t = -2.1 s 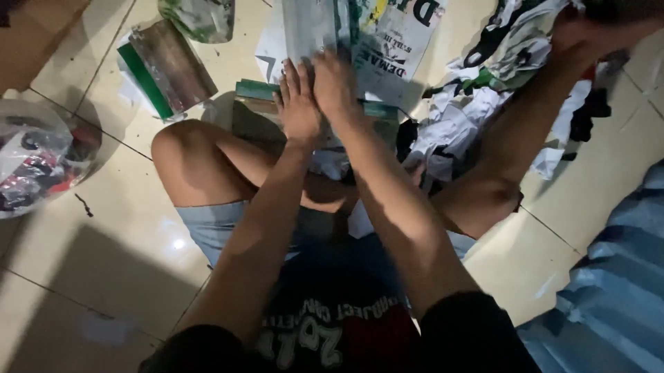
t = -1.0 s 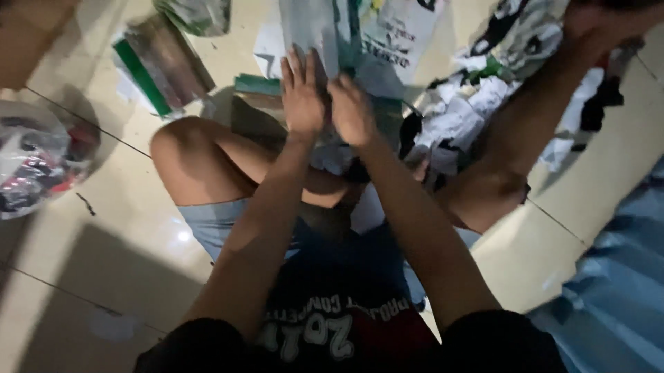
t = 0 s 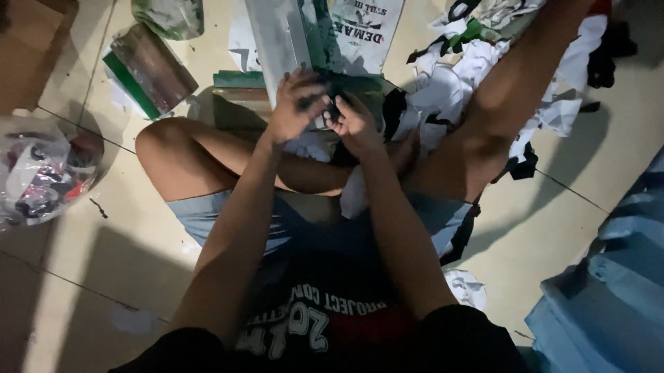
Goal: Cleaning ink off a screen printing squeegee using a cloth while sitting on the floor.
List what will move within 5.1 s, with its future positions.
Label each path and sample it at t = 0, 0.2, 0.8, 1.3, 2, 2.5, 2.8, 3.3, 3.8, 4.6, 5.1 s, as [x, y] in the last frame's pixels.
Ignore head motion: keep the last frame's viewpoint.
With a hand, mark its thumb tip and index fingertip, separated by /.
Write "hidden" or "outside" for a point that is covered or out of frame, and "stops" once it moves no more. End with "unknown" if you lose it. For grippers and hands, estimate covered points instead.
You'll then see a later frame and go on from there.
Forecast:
long metal squeegee with green blade: [288, 39] [288, 39] [288, 39] [286, 40] [282, 46] [276, 32] [280, 35] [284, 43] [288, 48] [282, 37] [281, 35]
dark ink-stained rag wad: [334, 105] [337, 104] [324, 94] [342, 90] [299, 49] [294, 42] [319, 85] [326, 113] [362, 110] [304, 39] [307, 51]
left hand: [326, 99]/[330, 86] [329, 106]/[325, 100] [319, 95]/[317, 98] [280, 83]/[277, 59] [292, 78]/[283, 53] [296, 79]/[284, 52] [294, 82]/[282, 53] [289, 76]/[282, 50] [300, 80]/[280, 51] [305, 79]/[292, 48] [305, 85]/[289, 54]
right hand: [337, 99]/[335, 97] [337, 100]/[342, 96] [326, 103]/[328, 88] [335, 91]/[338, 84] [303, 49]/[296, 47] [302, 46]/[290, 39] [314, 103]/[306, 95] [319, 133]/[310, 124] [361, 108]/[366, 99] [304, 42]/[306, 35] [311, 56]/[306, 52]

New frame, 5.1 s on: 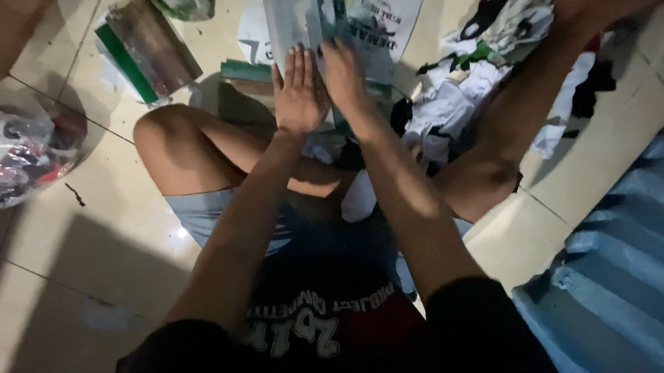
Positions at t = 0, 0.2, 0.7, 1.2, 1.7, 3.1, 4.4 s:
long metal squeegee with green blade: [303, 31] [301, 18] [303, 25] [306, 21] [305, 35] [302, 19] [327, 15]
dark ink-stained rag wad: [323, 49] [321, 21] [343, 113] [308, 79] hidden [360, 103] [273, 27]
left hand: [321, 84]/[307, 51] [325, 84]/[309, 51] [296, 81]/[289, 49] [304, 82]/[300, 54] [303, 91]/[279, 47] [322, 95]/[326, 81] [324, 100]/[323, 90]
right hand: [326, 54]/[321, 50] [321, 31]/[318, 25] [336, 110]/[336, 103] [312, 80]/[305, 71] [310, 78]/[305, 69] [357, 100]/[358, 88] [284, 44]/[279, 45]

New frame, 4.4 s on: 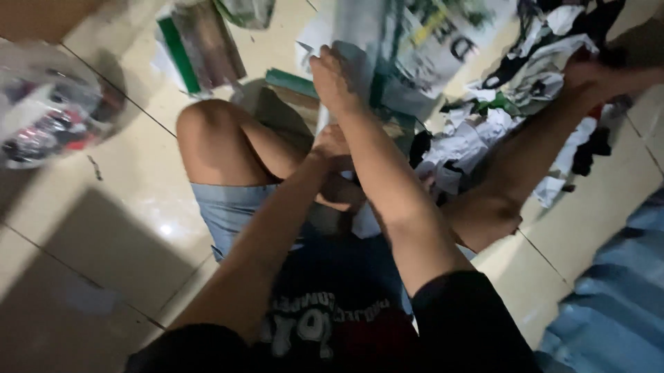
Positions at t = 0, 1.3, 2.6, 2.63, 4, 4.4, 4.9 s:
long metal squeegee with green blade: [363, 52] [340, 55] [335, 59] [334, 60] [345, 74] [340, 69] [339, 57]
dark ink-stained rag wad: [316, 54] [329, 64] [376, 108] [373, 109] hidden hidden hidden
black fabric scrap: [420, 145] [420, 145] [420, 145] [420, 145] [420, 145] [415, 132] [417, 120]
left hand: [347, 126]/[346, 116] [364, 147]/[367, 128] [338, 110]/[312, 81] [338, 111]/[314, 81] [342, 119]/[342, 108] stops
right hand: [323, 70]/[318, 70] [335, 73]/[325, 68] [376, 106]/[377, 116] [375, 108]/[375, 114] [425, 145]/[423, 138] [424, 123]/[418, 122] [433, 118]/[441, 102]

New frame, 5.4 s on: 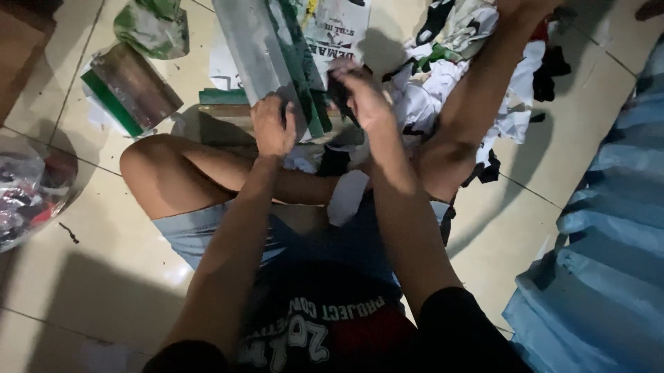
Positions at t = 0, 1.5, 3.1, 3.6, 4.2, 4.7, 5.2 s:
long metal squeegee with green blade: [269, 57] [272, 48] [261, 54] [261, 54] [261, 54] [277, 69] [276, 74]
black fabric scrap: [340, 95] [365, 96] [365, 96] hidden hidden hidden hidden
white cloth scrap: hidden [409, 90] [300, 103] [317, 100] [314, 153] [356, 83] [339, 93]
left hand: [288, 106]/[285, 105] [305, 110]/[292, 97] [298, 89]/[293, 95] [309, 103]/[306, 115] [321, 139]/[320, 142] [271, 76]/[254, 54] [278, 90]/[263, 66]
right hand: [338, 76]/[335, 71] [400, 89]/[405, 95] [310, 91]/[309, 95] [338, 66]/[333, 82] [320, 152]/[322, 155] [351, 79]/[358, 62] [341, 90]/[343, 84]

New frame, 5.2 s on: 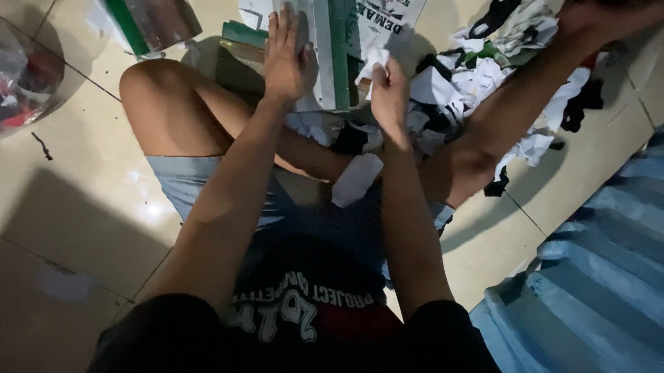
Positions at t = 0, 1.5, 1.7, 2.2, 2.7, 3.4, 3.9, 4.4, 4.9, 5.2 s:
long metal squeegee with green blade: [314, 26] outside outside outside outside outside outside outside outside outside
white cloth scrap: [373, 66] outside [319, 15] [314, 37] [331, 61] [363, 53] [334, 47] [329, 42] [310, 38] outside
left hand: [308, 45]/[298, 12] [304, 53]/[280, 24] [302, 53]/[283, 21] [305, 45]/[289, 14] [313, 62]/[312, 23] [317, 58]/[306, 21] [318, 59]/[314, 30] [322, 87]/[319, 55] [302, 63]/[281, 33] [306, 61]/[285, 38]
right hand: [378, 64]/[379, 57] [298, 32]/[299, 9] [310, 49]/[311, 26] [320, 81]/[321, 61] [334, 74]/[339, 65] [383, 41]/[365, 37] [336, 46]/[340, 37] [332, 44]/[324, 41] [306, 65]/[298, 45] [273, 1]/outside

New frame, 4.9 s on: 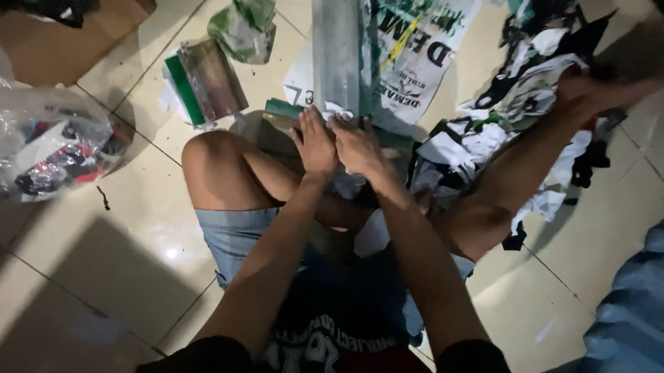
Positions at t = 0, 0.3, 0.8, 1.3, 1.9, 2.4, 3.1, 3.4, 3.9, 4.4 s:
long metal squeegee with green blade: [342, 67] [345, 74] [343, 75] [342, 70] [343, 84] [346, 91] [339, 81] [348, 72] [374, 40] [390, 76]
white cloth scrap: [337, 112] [340, 59] [340, 116] [347, 113] [357, 99] [345, 141] [371, 163] [409, 164] hidden hidden
left hand: [329, 131]/[313, 107] [333, 129]/[316, 111] [329, 128]/[314, 109] [334, 127]/[328, 102] [322, 117]/[331, 94] [328, 109]/[314, 80] [325, 105]/[311, 102] [327, 94]/[317, 99] [372, 89]/[351, 55] [383, 107]/[382, 105]
right hand: [333, 133]/[327, 117] [310, 87]/[334, 62] [329, 128]/[333, 135] [343, 110]/[338, 114] [360, 101]/[354, 96] [346, 156]/[345, 159] [372, 163]/[371, 154] [419, 163]/[421, 156] [339, 157]/[351, 136] [363, 150]/[370, 138]

